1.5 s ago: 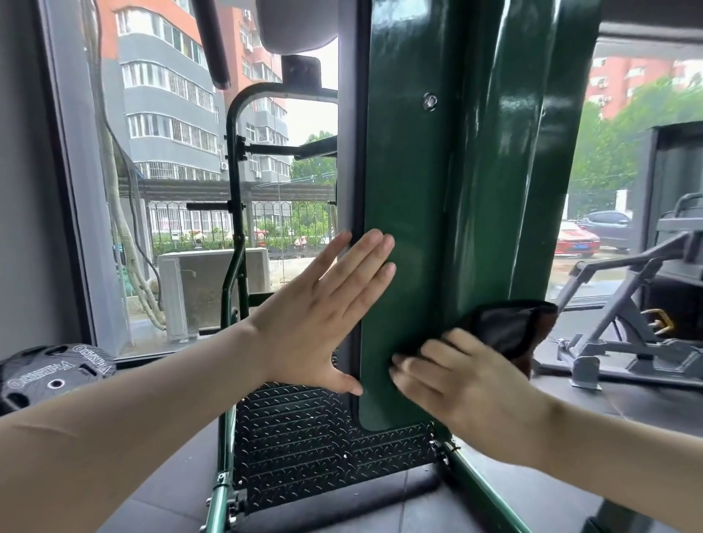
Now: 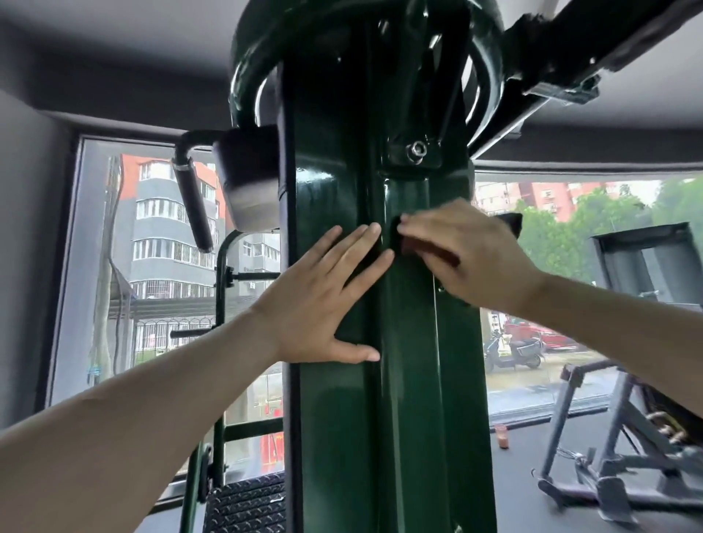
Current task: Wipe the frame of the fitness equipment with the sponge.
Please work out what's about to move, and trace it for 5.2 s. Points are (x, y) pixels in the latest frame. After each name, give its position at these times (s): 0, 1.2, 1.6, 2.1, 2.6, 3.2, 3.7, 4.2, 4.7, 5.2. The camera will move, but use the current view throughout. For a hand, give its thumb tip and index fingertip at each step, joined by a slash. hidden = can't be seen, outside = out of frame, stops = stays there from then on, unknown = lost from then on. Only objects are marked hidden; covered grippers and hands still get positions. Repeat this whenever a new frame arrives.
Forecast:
gray and brown sponge cloth: (456, 237) (476, 311) (482, 368) (481, 359) (501, 487) outside outside outside (523, 459) (495, 382)
left hand: (380, 348)/(384, 245) (385, 452)/(373, 331) (393, 470)/(373, 350) (397, 484)/(373, 361) (404, 528)/(370, 393) outside/(353, 483) outside/(350, 495) outside/(367, 502) (487, 466)/(459, 348) (489, 464)/(443, 344)
right hand: (424, 249)/(405, 227) (438, 352)/(406, 351) (440, 406)/(411, 401) (452, 364)/(427, 348) (446, 511)/(418, 494) outside outside outside (490, 440)/(478, 412) (468, 382)/(459, 358)

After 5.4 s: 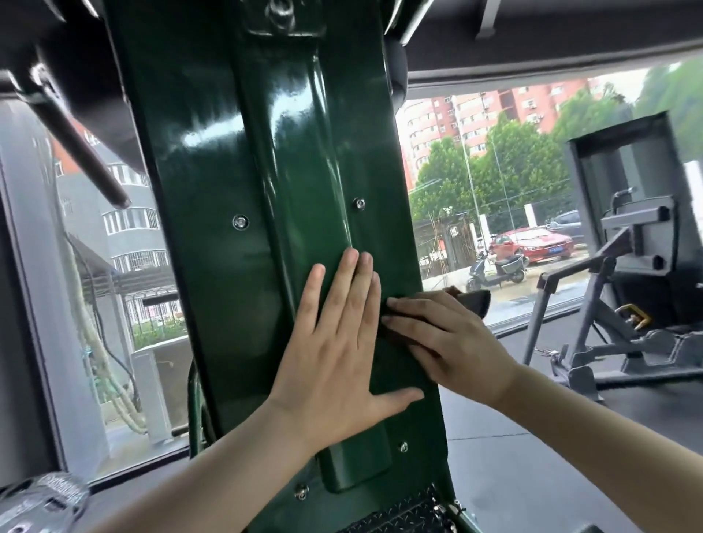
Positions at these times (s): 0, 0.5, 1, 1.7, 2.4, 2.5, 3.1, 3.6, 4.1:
gray and brown sponge cloth: (445, 309) (428, 258) (417, 197) (410, 198) (404, 145) (419, 189) (504, 469) outside outside
left hand: (417, 382)/(363, 269) (416, 378)/(354, 269) (395, 286)/(345, 187) (392, 250)/(320, 143) (392, 249)/(317, 147) (396, 280)/(328, 178) outside/(407, 451) outside outside
right hand: (406, 329)/(387, 312) (398, 270)/(377, 249) (396, 196)/(378, 171) (394, 201)/(373, 176) (375, 140)/(357, 115) (391, 192)/(370, 168) (467, 450)/(451, 431) outside outside

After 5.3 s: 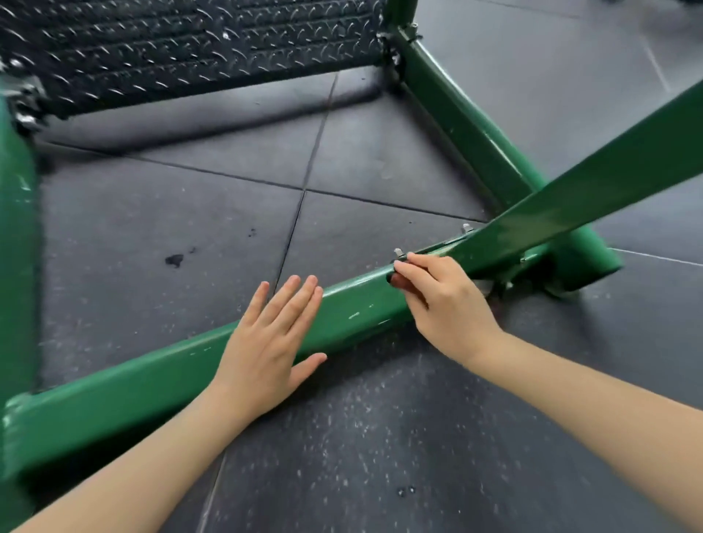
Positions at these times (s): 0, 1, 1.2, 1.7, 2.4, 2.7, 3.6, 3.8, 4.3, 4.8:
gray and brown sponge cloth: (417, 286) (418, 306) (397, 304) (407, 309) (416, 295) (364, 317) (306, 340) (344, 337) (326, 328) (325, 317)
left hand: (320, 350)/(311, 288) (318, 352)/(309, 311) (318, 353)/(310, 311) (316, 351)/(308, 310) (274, 364)/(253, 314) (246, 376)/(221, 325) (187, 412)/(166, 365) (167, 420)/(146, 372) (151, 426)/(139, 380) (150, 428)/(141, 383)
right hand: (408, 285)/(404, 264) (359, 321)/(353, 294) (385, 311)/(376, 278) (376, 318)/(356, 298) (391, 312)/(375, 273) (336, 332)/(311, 305) (278, 363)/(247, 334) (314, 344)/(306, 309) (291, 334)/(282, 300) (306, 332)/(297, 294)

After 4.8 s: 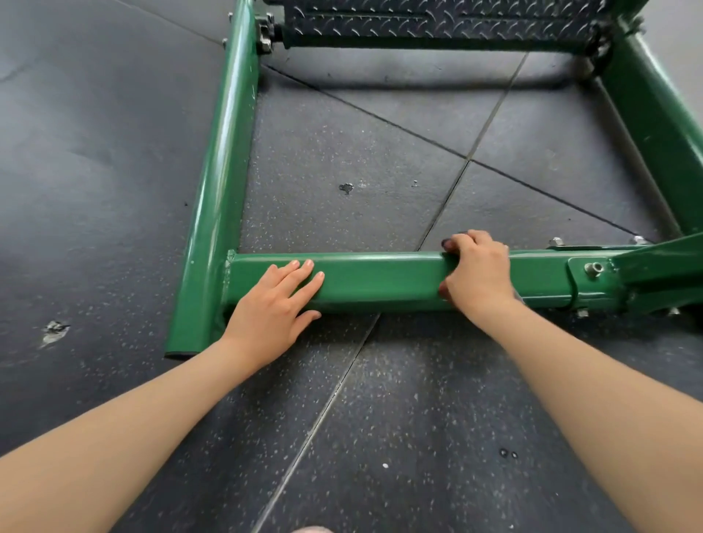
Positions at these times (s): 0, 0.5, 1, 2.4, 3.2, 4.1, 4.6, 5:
gray and brown sponge cloth: (475, 276) (453, 282) (387, 311) (386, 293) (627, 287) outside outside outside
left hand: (316, 310)/(312, 274) (311, 312)/(312, 274) (296, 310)/(300, 278) (275, 319)/(276, 283) (441, 301)/(463, 274) outside outside (548, 301)/(558, 256)
right hand: (451, 283)/(452, 247) (443, 294)/(428, 255) (358, 325)/(334, 295) (355, 325)/(328, 300) (640, 316)/(596, 284) outside outside outside

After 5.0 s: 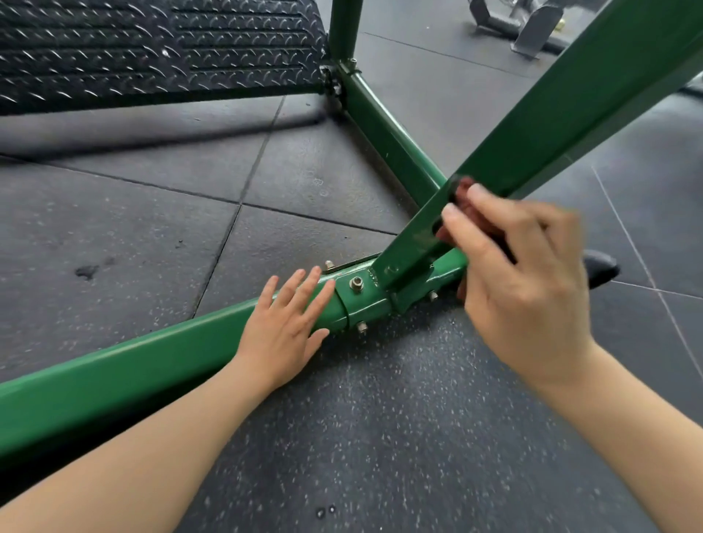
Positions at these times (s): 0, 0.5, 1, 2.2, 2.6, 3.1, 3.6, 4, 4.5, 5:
gray and brown sponge cloth: (500, 240) (481, 256) (440, 288) (395, 300) (396, 295) (393, 308) (403, 299) (406, 308) (427, 340) (469, 302)
left hand: (325, 328)/(321, 281) (313, 338)/(313, 303) (312, 340)/(312, 305) (312, 338)/(313, 302) (312, 336)/(313, 301) (312, 337)/(314, 301) (312, 337)/(313, 302) (312, 337)/(313, 301) (313, 338)/(322, 302) (354, 344)/(355, 310)
right hand: (490, 230)/(468, 202) (455, 254)/(434, 228) (404, 286)/(385, 266) (358, 303)/(337, 286) (356, 289)/(342, 280) (355, 302)/(339, 292) (365, 298)/(351, 280) (374, 315)/(352, 287) (400, 346)/(371, 325) (411, 314)/(397, 304)

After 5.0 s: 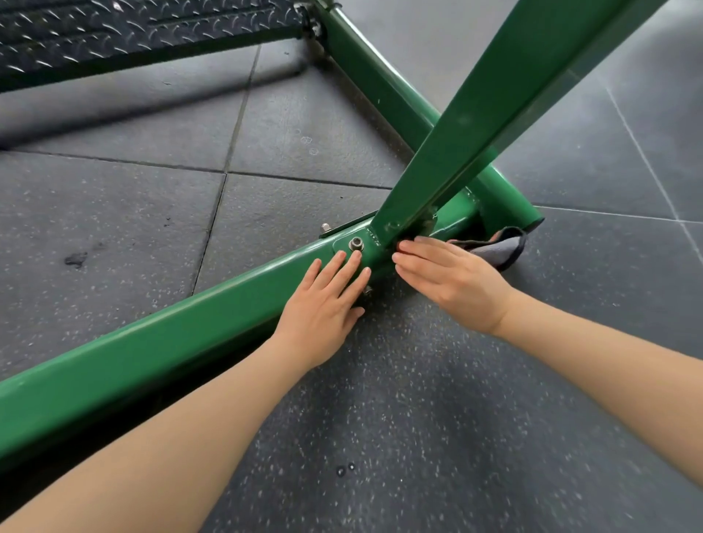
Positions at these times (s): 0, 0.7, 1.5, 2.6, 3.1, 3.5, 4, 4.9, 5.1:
gray and brown sponge cloth: (478, 252) (492, 230) (487, 227) (207, 299) outside outside outside outside outside
left hand: (360, 307)/(358, 272) (356, 304)/(366, 260) (354, 306)/(365, 260) (55, 425)/(59, 365) outside outside outside outside outside
right hand: (416, 270)/(401, 262) (428, 239)/(410, 228) (419, 229)/(404, 214) (137, 334)/(124, 332) outside outside outside outside outside

